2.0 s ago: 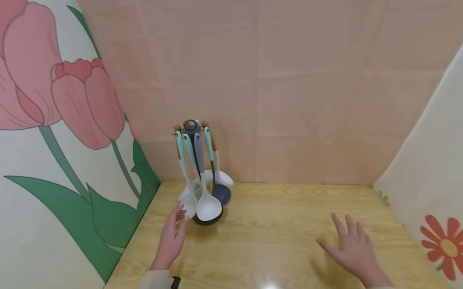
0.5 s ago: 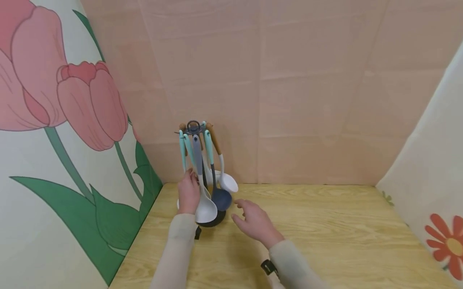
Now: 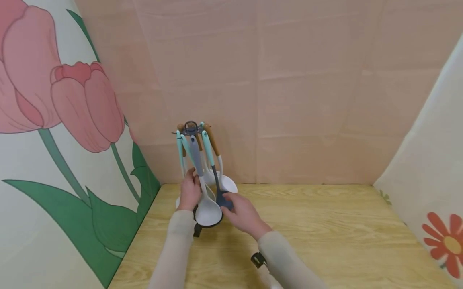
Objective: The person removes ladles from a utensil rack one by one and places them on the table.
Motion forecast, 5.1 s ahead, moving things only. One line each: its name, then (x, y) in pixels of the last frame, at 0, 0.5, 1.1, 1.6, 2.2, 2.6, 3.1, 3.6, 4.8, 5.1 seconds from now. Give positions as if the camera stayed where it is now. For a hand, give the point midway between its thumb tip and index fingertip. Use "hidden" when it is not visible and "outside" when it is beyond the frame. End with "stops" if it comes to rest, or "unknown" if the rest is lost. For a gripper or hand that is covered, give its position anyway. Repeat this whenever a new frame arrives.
white ladle with mint handle: (193, 163) (193, 163) (193, 163) (193, 163) (206, 171) (205, 173) (205, 174) (208, 175) (204, 173) (204, 175)
right hand: (231, 202) (221, 193) (214, 192) (225, 186) (223, 183) (218, 182) (216, 188) (215, 189) (215, 196) (216, 196)

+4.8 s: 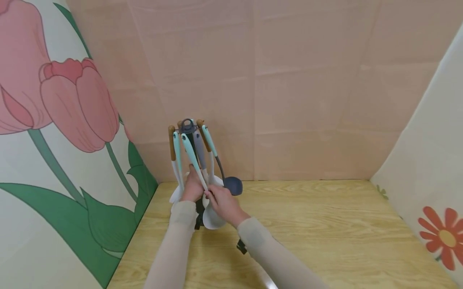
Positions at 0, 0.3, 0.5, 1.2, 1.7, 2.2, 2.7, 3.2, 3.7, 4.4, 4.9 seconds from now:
white ladle with mint handle: (201, 178) (202, 178) (201, 178) (207, 177) (218, 178) (225, 181) (233, 184) (240, 188) (246, 194) (235, 206) (229, 207)
right hand: (213, 195) (214, 195) (213, 195) (217, 191) (227, 192) (234, 195) (240, 197) (247, 199) (252, 204) (243, 214) (238, 218)

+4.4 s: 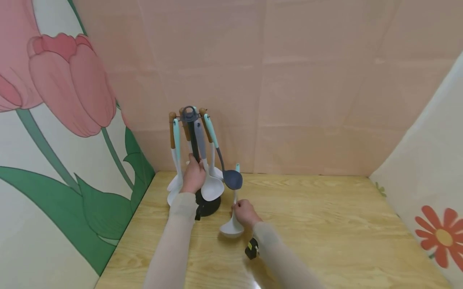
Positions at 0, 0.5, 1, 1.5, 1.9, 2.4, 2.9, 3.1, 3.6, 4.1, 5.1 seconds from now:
white ladle with mint handle: (235, 199) (229, 200) (228, 198) (230, 198) (230, 198) (229, 198) (228, 198) (228, 198) (229, 199) (226, 221) (226, 221)
right hand: (242, 208) (236, 211) (236, 207) (238, 207) (239, 212) (237, 210) (235, 211) (234, 212) (238, 210) (232, 210) (217, 181)

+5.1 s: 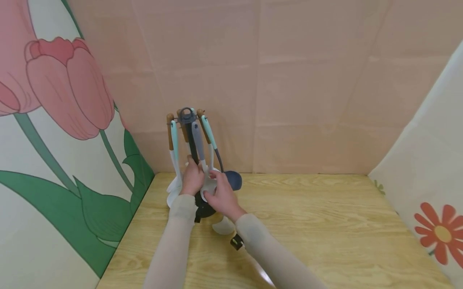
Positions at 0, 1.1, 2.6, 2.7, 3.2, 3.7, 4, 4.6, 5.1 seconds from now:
white ladle with gray-blue handle: (204, 163) (204, 164) (205, 169) (205, 169) (204, 170) stops

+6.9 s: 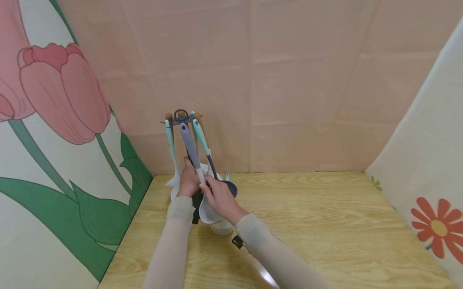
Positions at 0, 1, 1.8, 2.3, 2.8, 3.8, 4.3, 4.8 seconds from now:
white ladle with gray-blue handle: (200, 173) (203, 174) (208, 174) (211, 174) (217, 177) (227, 178) (232, 180) (238, 182)
right hand: (209, 186) (211, 188) (216, 188) (219, 188) (224, 189) (234, 190) (239, 191) (244, 192)

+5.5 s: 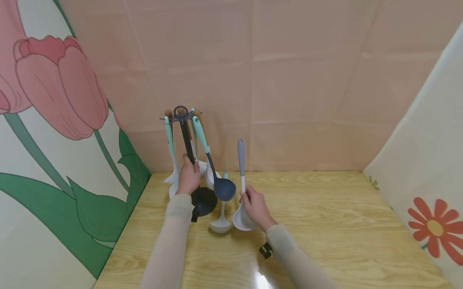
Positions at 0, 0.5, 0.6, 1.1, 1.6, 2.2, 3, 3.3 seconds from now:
white ladle with gray-blue handle: (243, 184) (245, 189) (245, 191) (244, 195) (242, 197) (241, 198) stops
right hand: (249, 194) (252, 198) (251, 199) (252, 204) stops

